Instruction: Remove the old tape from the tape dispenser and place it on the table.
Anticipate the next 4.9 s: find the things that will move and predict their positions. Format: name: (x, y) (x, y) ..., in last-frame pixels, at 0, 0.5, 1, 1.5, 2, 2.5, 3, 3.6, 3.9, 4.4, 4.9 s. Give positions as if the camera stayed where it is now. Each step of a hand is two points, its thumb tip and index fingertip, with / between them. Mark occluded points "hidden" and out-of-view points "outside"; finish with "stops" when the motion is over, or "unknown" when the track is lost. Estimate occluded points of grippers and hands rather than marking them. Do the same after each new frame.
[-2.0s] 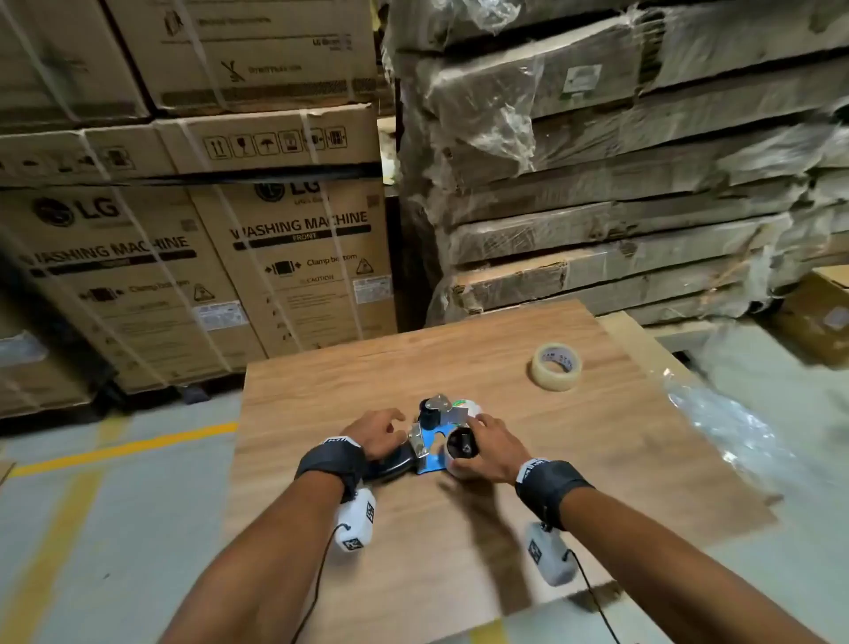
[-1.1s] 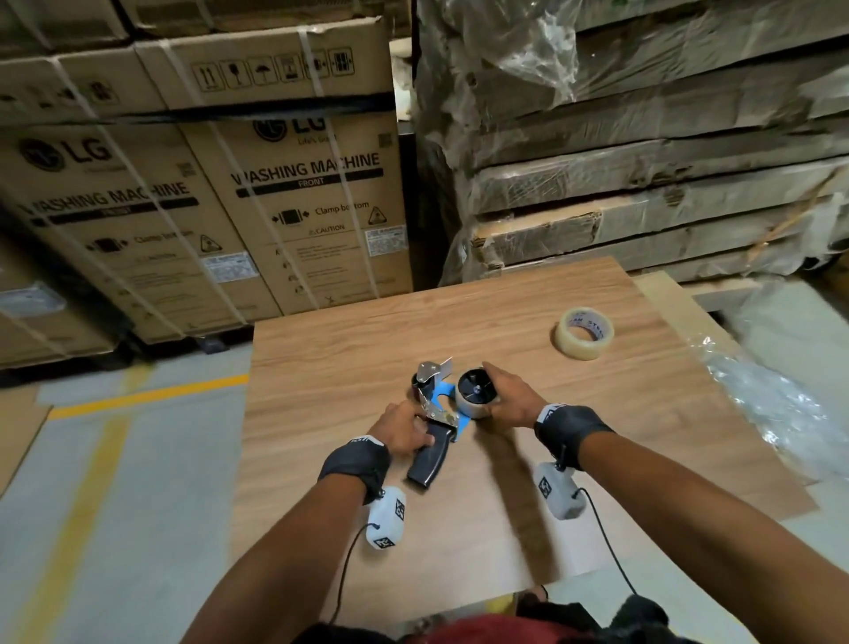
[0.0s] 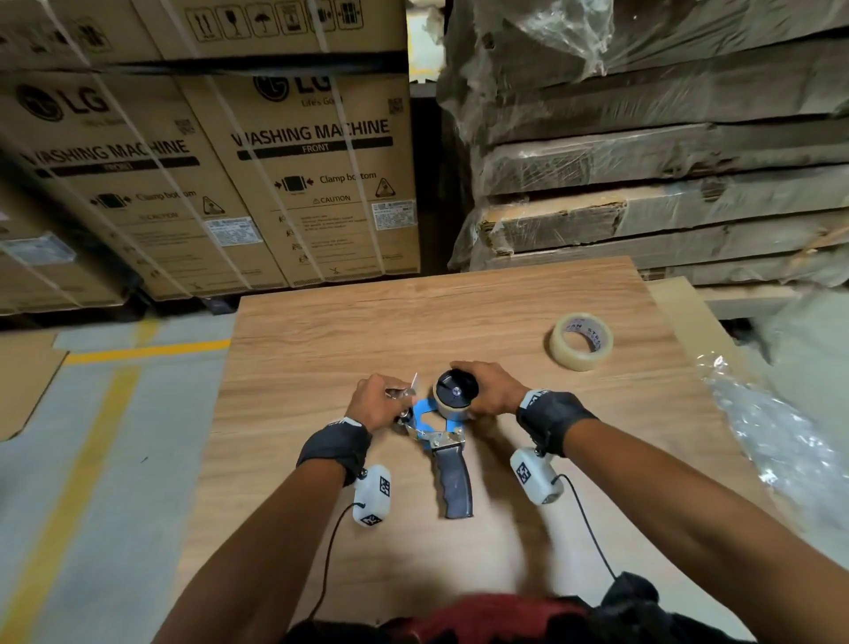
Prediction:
blue tape dispenser with black handle: (439, 430) (441, 448) (445, 448) (443, 448) (446, 448) (445, 452) (450, 451) (451, 446) stops
used-up brown tape roll: (455, 393) (460, 409) (461, 411) (462, 409) (461, 409) (457, 407) (462, 406) (464, 400) (465, 401) (471, 398) (541, 393)
left hand: (413, 401)/(408, 392) (427, 397)/(427, 375) (445, 405)/(440, 391) (444, 406)/(441, 402) (448, 403)/(449, 407) (465, 442)/(450, 393) (462, 436)/(449, 400) (451, 431)/(444, 407) (450, 429)/(442, 410) (453, 435)/(444, 415) (455, 428)/(454, 394)
right hand: (463, 415)/(456, 363) (466, 422)/(466, 376) (480, 410)/(470, 412) (476, 404)/(464, 396) (470, 411)/(464, 398) (453, 439)/(455, 388) (456, 434)/(456, 389) (462, 428)/(457, 386) (465, 429)/(463, 380) (470, 427)/(469, 373) (534, 415)/(555, 373)

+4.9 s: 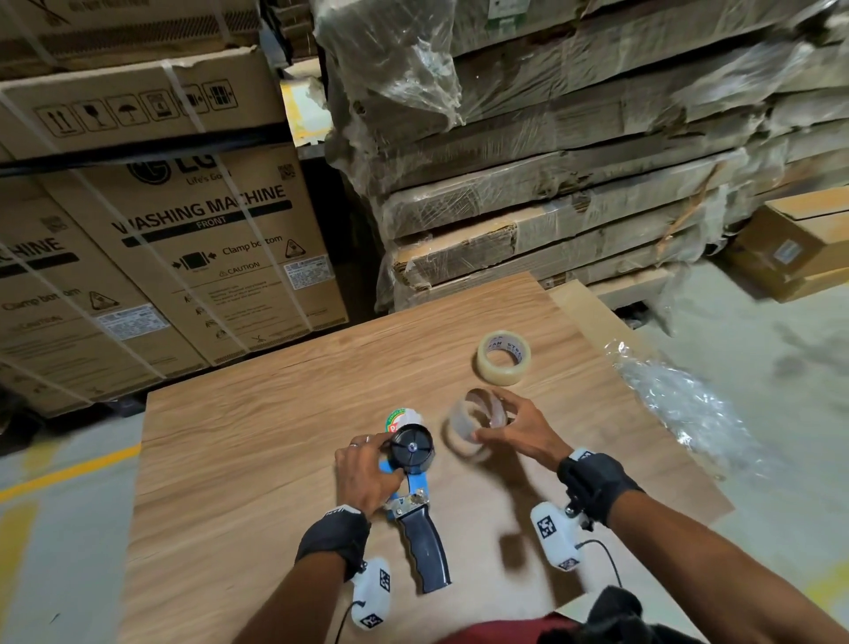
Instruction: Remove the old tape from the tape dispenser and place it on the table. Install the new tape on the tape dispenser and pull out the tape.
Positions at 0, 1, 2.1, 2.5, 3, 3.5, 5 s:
blue tape dispenser with black handle: (406, 493) (403, 489) (398, 485) (386, 444) (384, 426) (396, 432) (404, 442)
used-up brown tape roll: (478, 417) (583, 405) stops
left hand: (402, 475)/(396, 440) (358, 467)/(370, 459) (340, 544)/(338, 530) (335, 483)/(348, 483) (329, 443)/(342, 445) (346, 450)/(349, 456) (327, 468)/(337, 467)
right hand: (473, 441)/(484, 394) (514, 424)/(528, 392) (386, 545)/(389, 544) (371, 512)/(372, 513) (370, 502)/(375, 504) (380, 507)/(384, 516) (391, 501)/(396, 508)

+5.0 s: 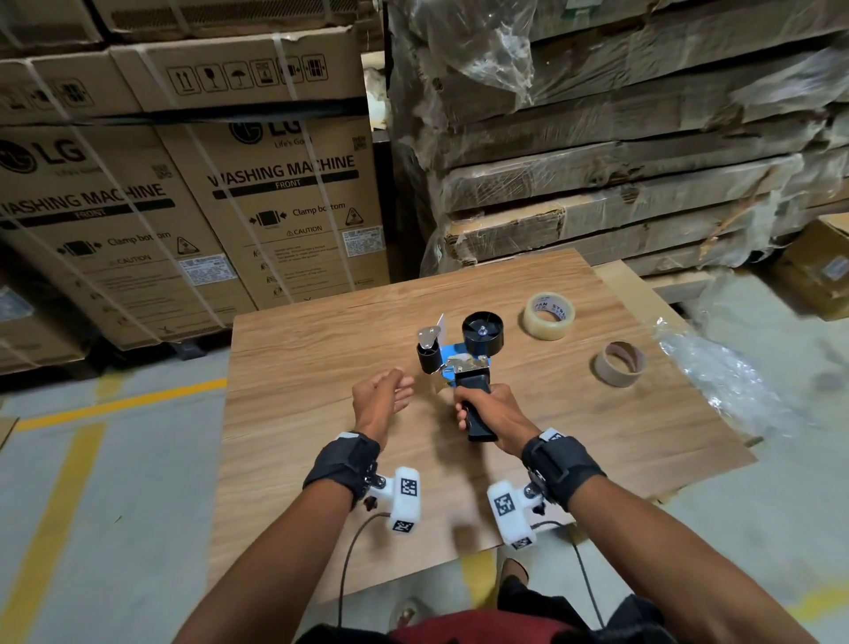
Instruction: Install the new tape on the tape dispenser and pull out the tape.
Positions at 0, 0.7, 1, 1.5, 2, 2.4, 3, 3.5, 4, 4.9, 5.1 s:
blue tape dispenser with black handle: (463, 363) (461, 397) (466, 400) stops
full clear tape roll: (548, 316) (548, 316) (548, 316) (548, 316) (546, 314) (514, 321) (499, 307) (509, 315) (515, 319) (513, 323) (520, 330)
left hand: (401, 371)/(406, 375) (410, 389)/(419, 387) (424, 375)/(432, 374) (466, 337)/(473, 337) (492, 327)/(495, 327) (508, 293)/(508, 285) (498, 294)/(494, 284) (498, 288)/(503, 293) (515, 308)/(512, 289) (503, 289)/(514, 309) (515, 305)/(520, 298)
right hand: (455, 399)/(459, 404) (460, 426)/(462, 430) (459, 426)/(459, 429) (531, 342)/(543, 349) (544, 329)/(543, 322) (512, 308)/(511, 320) (504, 289)/(500, 299) (514, 290)/(509, 270) (522, 287)/(518, 280) (514, 298)/(514, 281) (522, 293)/(520, 289)

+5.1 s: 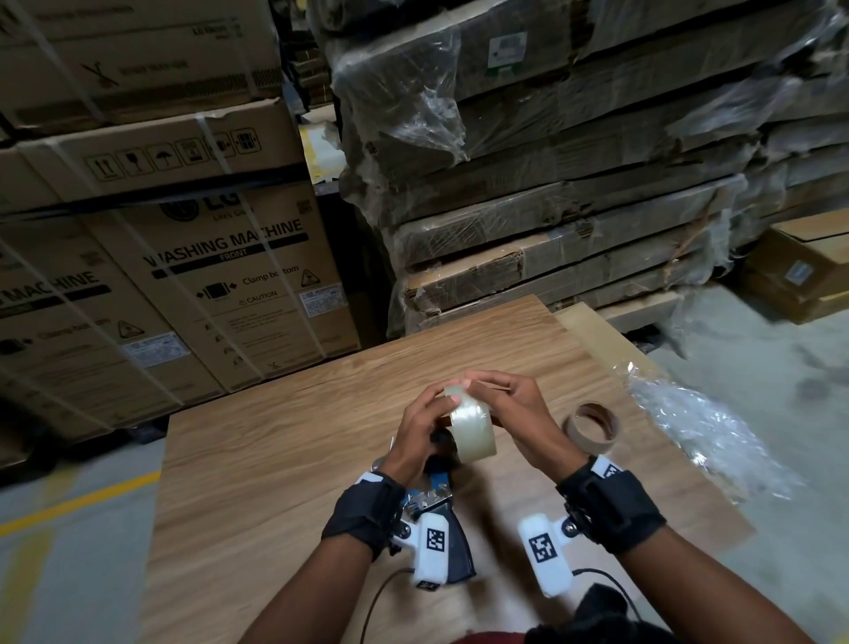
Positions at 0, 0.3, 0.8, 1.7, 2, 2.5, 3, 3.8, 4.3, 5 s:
full clear tape roll: (470, 422) (463, 419) (472, 419) (467, 418) (470, 425) (473, 431) (468, 464) (431, 429) (433, 435) (433, 439)
left hand: (457, 400)/(466, 386) (443, 380)/(464, 398) (485, 450)/(462, 382) (484, 447)/(457, 389) (471, 432)/(463, 402) (460, 423)/(461, 417) (443, 441)/(443, 445) (382, 447)/(400, 435) (430, 458)/(412, 416) (432, 465)/(407, 428)
right hand: (465, 383)/(464, 376) (458, 403)/(459, 373) (468, 390)/(478, 376) (480, 423)/(470, 390) (475, 430)/(469, 390) (479, 442)/(466, 399) (465, 459)/(455, 420) (434, 461)/(418, 401) (441, 462)/(432, 407) (440, 462)/(442, 422)

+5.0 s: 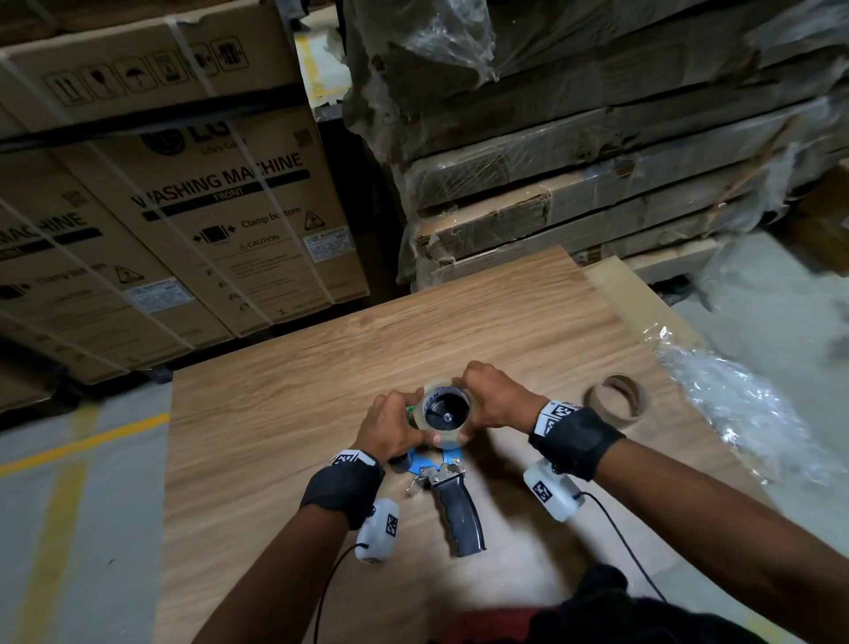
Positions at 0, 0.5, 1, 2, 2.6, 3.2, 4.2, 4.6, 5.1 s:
left hand: (445, 441)/(418, 395) (448, 439)/(419, 397) (443, 440)/(422, 400) (447, 447)/(424, 412) (440, 451)/(430, 403) (442, 453)/(415, 434) (428, 450)/(423, 438) (419, 446)/(415, 449) (424, 448)/(422, 430)
right hand: (453, 436)/(455, 392) (453, 437)/(452, 397) (461, 446)/(452, 399) (461, 440)/(455, 402) (460, 446)/(459, 386) (465, 495)/(463, 462) (442, 512)/(464, 470) stops

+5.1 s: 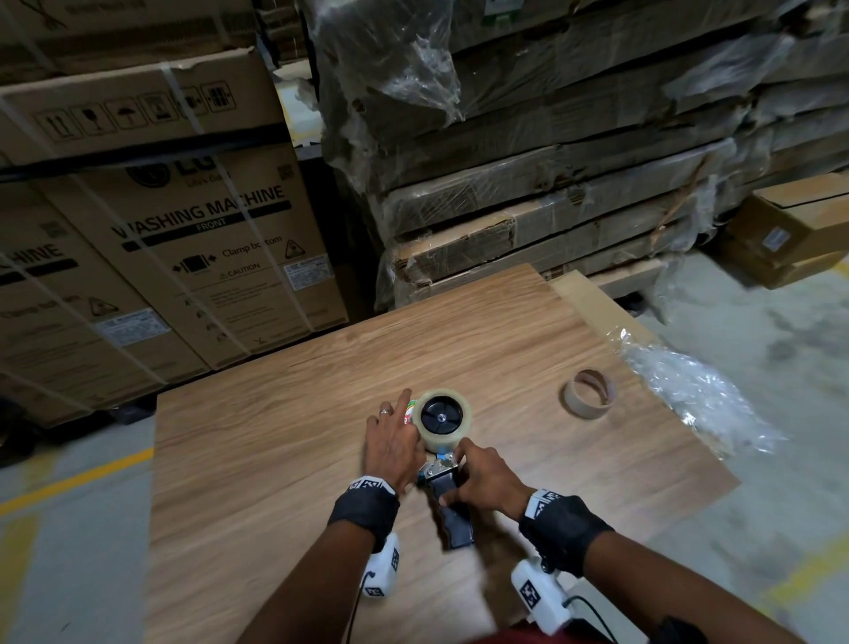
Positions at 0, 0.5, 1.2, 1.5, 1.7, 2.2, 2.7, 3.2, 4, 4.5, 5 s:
blue tape dispenser with black handle: (438, 461) (436, 461) (435, 461) (432, 462) (429, 463) (426, 465) (426, 466) (418, 464) (417, 460) (423, 465) (419, 455)
left hand: (417, 446)/(413, 431) (425, 445)/(410, 438) (424, 451)/(417, 445) (413, 457)/(405, 455) (409, 459)/(403, 457) (397, 482)/(398, 469) (383, 481)/(389, 455) (388, 481)/(389, 438) (383, 480)/(386, 445) (386, 480)/(385, 481) (372, 461)/(374, 459)
right hand: (436, 504)/(456, 463) (436, 506)/(456, 466) (417, 508)/(454, 471) (426, 494)/(457, 473) (425, 495)/(456, 475) (420, 495)/(456, 475) (421, 497)/(457, 474) (414, 494)/(409, 469) (407, 473)/(410, 478) (426, 491)/(460, 458) (422, 484)/(421, 492)

